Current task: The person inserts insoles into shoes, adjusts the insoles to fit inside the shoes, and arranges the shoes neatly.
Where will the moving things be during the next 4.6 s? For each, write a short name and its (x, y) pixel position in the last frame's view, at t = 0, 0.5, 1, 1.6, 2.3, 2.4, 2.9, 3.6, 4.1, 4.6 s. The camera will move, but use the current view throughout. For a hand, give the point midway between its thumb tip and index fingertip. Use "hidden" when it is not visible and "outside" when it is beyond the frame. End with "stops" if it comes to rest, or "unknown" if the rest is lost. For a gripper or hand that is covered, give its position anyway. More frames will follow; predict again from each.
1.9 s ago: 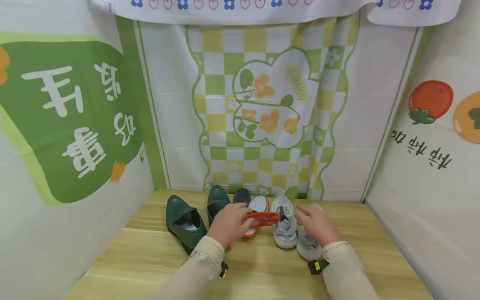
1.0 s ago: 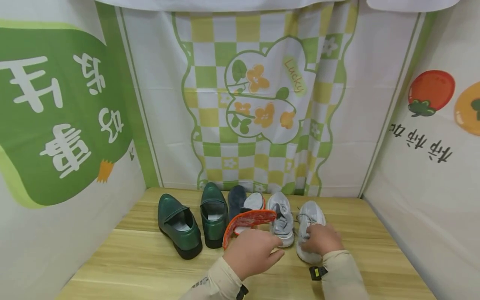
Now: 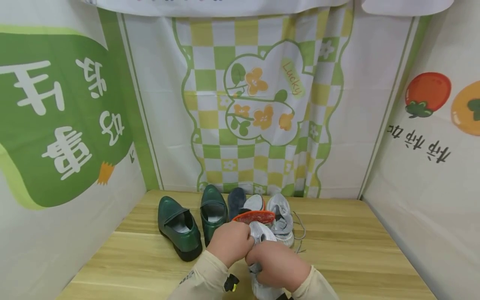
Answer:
left hand: (242, 240) (248, 245) (246, 247) (245, 236) (247, 242) (249, 243) (251, 235) (250, 238) (249, 242) (253, 241)
right hand: (259, 266) (255, 254) (265, 261) (268, 248) (265, 250) (262, 245) (266, 242) (259, 242) (262, 246) unknown

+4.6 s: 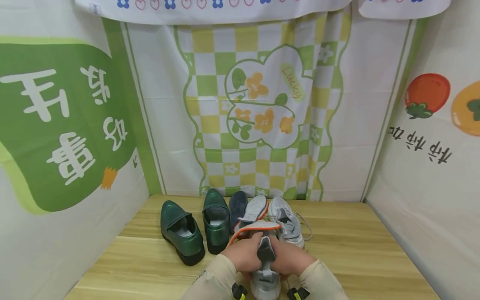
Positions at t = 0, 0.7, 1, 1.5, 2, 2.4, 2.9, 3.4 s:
left hand: (256, 245) (255, 280) (255, 277) (254, 273) (255, 267) (252, 243) stops

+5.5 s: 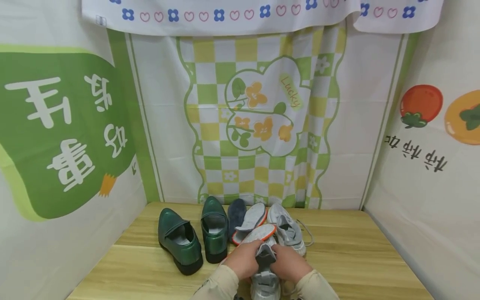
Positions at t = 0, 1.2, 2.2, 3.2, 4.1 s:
dark blue and grey insole: (242, 231) (242, 231) (242, 231) (243, 219) (234, 233)
left hand: (256, 253) (251, 251) (256, 254) (239, 223) (221, 227)

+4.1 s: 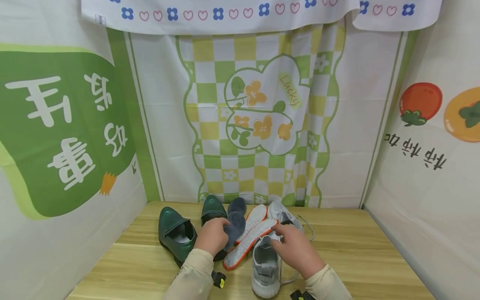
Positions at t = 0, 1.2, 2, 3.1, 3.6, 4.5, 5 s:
light grey sneaker: (266, 264) (266, 265) (270, 269) (258, 271) stops
dark blue and grey insole: (233, 231) (260, 215) (259, 258) (270, 278) stops
left hand: (220, 226) (248, 209) (253, 245) (250, 251) (258, 248) stops
right hand: (263, 233) (265, 228) (272, 255) (257, 261) (260, 254) (259, 257) (258, 260)

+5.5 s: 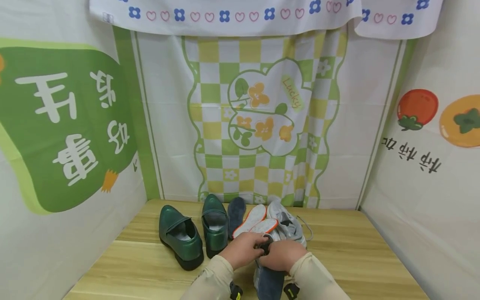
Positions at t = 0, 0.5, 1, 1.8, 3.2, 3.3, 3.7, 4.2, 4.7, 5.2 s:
light grey sneaker: (261, 267) (261, 267) (262, 266) (263, 267) (269, 269) stops
left hand: (261, 244) (259, 247) (258, 244) (259, 243) (260, 243) (260, 243) (261, 245) (261, 248) (260, 254) (259, 250)

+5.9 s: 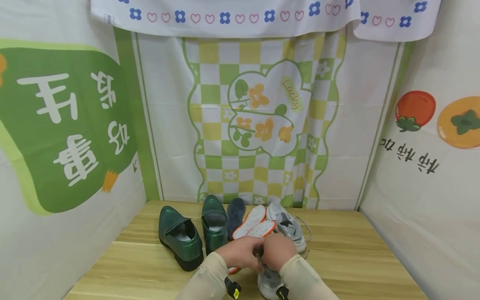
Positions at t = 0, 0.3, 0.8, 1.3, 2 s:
right hand: (260, 254) (260, 255) (262, 260) (263, 257) (265, 264)

